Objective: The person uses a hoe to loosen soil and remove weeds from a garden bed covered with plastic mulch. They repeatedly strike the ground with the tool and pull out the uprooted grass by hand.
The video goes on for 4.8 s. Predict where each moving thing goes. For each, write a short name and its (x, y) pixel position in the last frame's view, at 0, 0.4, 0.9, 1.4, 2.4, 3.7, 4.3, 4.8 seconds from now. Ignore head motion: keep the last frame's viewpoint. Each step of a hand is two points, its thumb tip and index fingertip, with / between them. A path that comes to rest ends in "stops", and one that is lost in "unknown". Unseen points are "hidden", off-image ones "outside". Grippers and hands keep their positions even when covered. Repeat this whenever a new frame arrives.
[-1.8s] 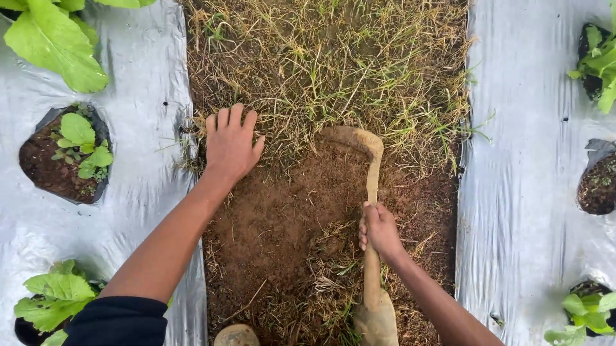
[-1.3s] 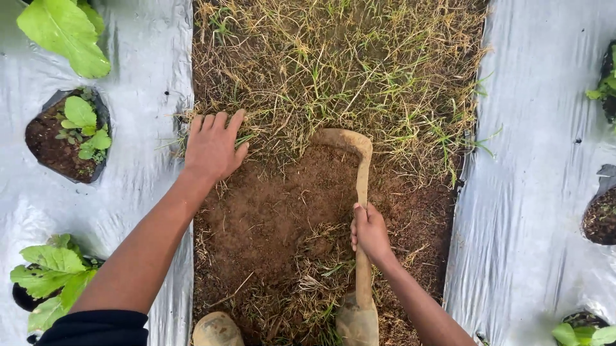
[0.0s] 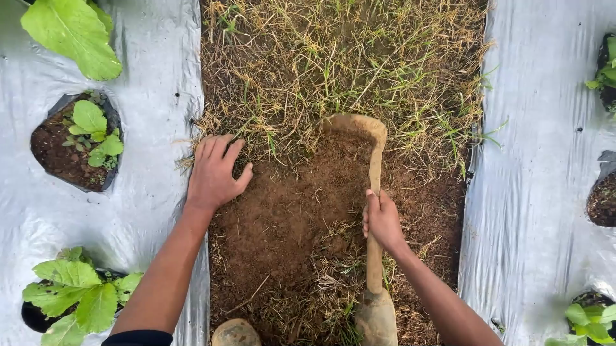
wooden-handled hoe with curved blade: (374, 177) (373, 178) (365, 163) (350, 173) (353, 172) (371, 183) (382, 184) (352, 181)
right hand: (369, 194)/(363, 202) (368, 195)/(360, 203) (361, 179)/(354, 189) (349, 189)/(344, 200) (353, 191)/(349, 194) (374, 201)/(370, 203) (380, 200)/(373, 205) (354, 200)/(351, 201)

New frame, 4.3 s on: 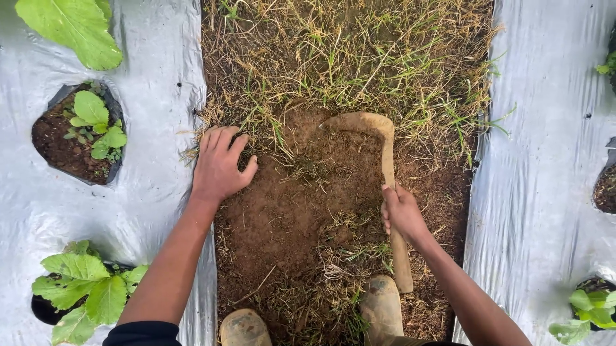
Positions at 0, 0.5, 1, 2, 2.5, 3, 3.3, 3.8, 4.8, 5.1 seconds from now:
wooden-handled hoe with curved blade: (388, 173) (358, 171) (358, 168) (357, 172) (378, 114) (333, 139) (353, 132) (328, 154) (332, 158) (328, 151)
left hand: (254, 156)/(246, 138) (245, 150)/(246, 138) (247, 151)/(247, 138) (234, 143)/(236, 129) (242, 146)/(237, 154) (238, 147)/(235, 155) (238, 152)/(235, 161) (239, 151)/(235, 172) (221, 165)/(213, 160) (223, 167)/(215, 164)
right hand: (387, 190)/(379, 194) (360, 189)/(356, 190) (360, 185)/(355, 189) (356, 192)/(348, 198) (359, 135)/(351, 139) (331, 161)/(324, 168) (347, 151)/(341, 160) (329, 172)/(327, 176) (331, 176)/(327, 182) (326, 170)/(325, 170)

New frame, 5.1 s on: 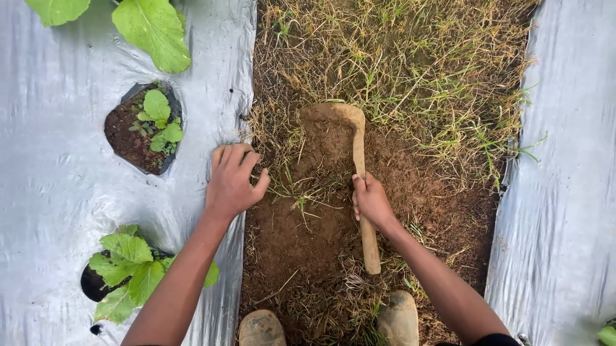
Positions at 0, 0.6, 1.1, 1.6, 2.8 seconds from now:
wooden-handled hoe with curved blade: (359, 162) (353, 184) (346, 178) (334, 163) (337, 179)
left hand: (263, 168)/(256, 164) (263, 167)/(256, 166) (262, 167)/(256, 163) (260, 166)/(256, 159) (262, 164)/(260, 137)
right hand: (356, 180)/(354, 181) (353, 204)/(351, 204) (346, 197)/(341, 200) (334, 180)/(329, 185) (335, 206)/(338, 200)

